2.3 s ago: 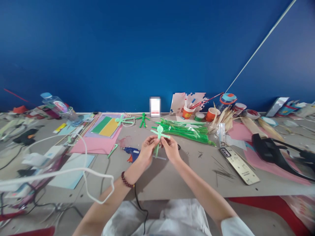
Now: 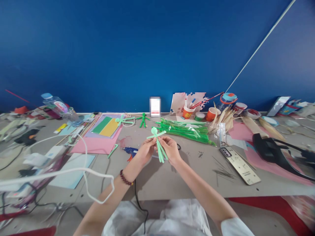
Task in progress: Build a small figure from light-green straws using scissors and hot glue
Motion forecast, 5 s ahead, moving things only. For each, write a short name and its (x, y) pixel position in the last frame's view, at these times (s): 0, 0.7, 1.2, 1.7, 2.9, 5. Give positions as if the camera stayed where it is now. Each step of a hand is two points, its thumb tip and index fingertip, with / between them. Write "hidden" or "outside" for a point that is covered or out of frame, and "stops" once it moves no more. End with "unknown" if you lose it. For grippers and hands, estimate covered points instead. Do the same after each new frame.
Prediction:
light-green stick figure: (157, 140) (159, 147) (159, 140) (160, 139) (156, 137) hidden
right hand: (160, 139)/(159, 141) (159, 146)/(157, 147) (162, 139)/(162, 142) (162, 142)/(161, 143) (161, 142)/(158, 143) (103, 154)/(104, 158)

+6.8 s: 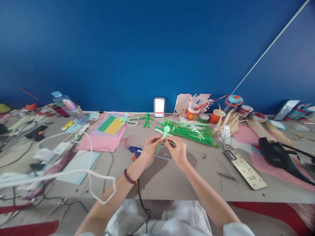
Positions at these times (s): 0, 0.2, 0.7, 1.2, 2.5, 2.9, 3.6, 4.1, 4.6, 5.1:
left hand: (163, 139)/(162, 138) (163, 139)/(162, 138) (161, 139)/(161, 140) (163, 143)/(164, 142) (162, 140)/(162, 139) (163, 140)/(163, 140) (165, 140)/(165, 143) (166, 143)/(165, 148) (167, 144)/(165, 139) (164, 141)/(164, 139)

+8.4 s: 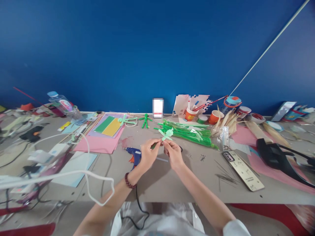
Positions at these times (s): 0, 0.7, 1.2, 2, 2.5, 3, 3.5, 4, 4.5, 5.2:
light-green stick figure: (166, 137) (165, 140) (166, 140) (169, 138) (165, 139) (167, 138) (165, 139) (159, 139) (159, 139) (162, 142)

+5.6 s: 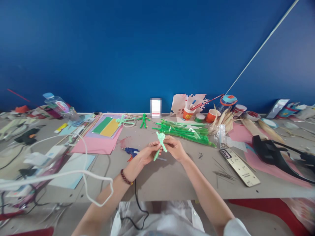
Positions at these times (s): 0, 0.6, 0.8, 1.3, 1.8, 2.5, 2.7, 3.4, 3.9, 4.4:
light-green stick figure: (161, 144) (162, 139) (163, 139) (158, 140) (158, 141) (160, 141) (165, 136) (162, 134) (160, 136) (155, 137)
left hand: (161, 146)/(161, 146) (165, 146)/(160, 140) (163, 144)/(161, 141) (159, 140)/(157, 141) (159, 140)/(158, 143) (159, 139)/(158, 143) (163, 144)/(161, 139) (160, 143)/(160, 137) (160, 140)/(159, 136) (157, 137)/(155, 139)
right hand: (162, 145)/(161, 145) (163, 142)/(164, 144) (163, 142)/(164, 143) (160, 143)/(158, 143) (163, 141)/(160, 143) (161, 142)/(160, 145) (164, 140)/(165, 143) (162, 141)/(160, 138) (163, 141)/(160, 138) (162, 142)/(160, 142)

